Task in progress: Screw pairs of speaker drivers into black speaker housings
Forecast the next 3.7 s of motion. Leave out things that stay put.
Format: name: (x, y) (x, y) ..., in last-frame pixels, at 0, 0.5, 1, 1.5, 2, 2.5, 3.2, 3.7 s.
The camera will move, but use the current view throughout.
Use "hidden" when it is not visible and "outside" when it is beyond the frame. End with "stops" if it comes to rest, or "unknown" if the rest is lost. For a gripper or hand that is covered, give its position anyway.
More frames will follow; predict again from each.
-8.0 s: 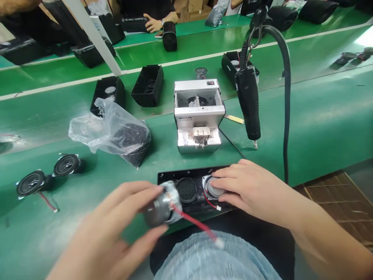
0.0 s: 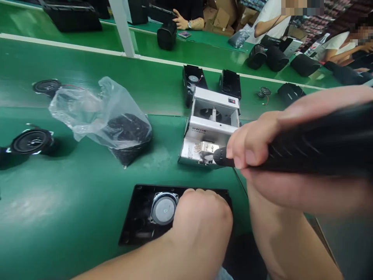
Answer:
speaker driver with red wire: hidden hidden hidden (192, 235) (199, 216) (199, 219) (200, 220) (204, 209)
black electric screwdriver: hidden hidden (331, 126) hidden hidden (321, 53) (289, 111) hidden

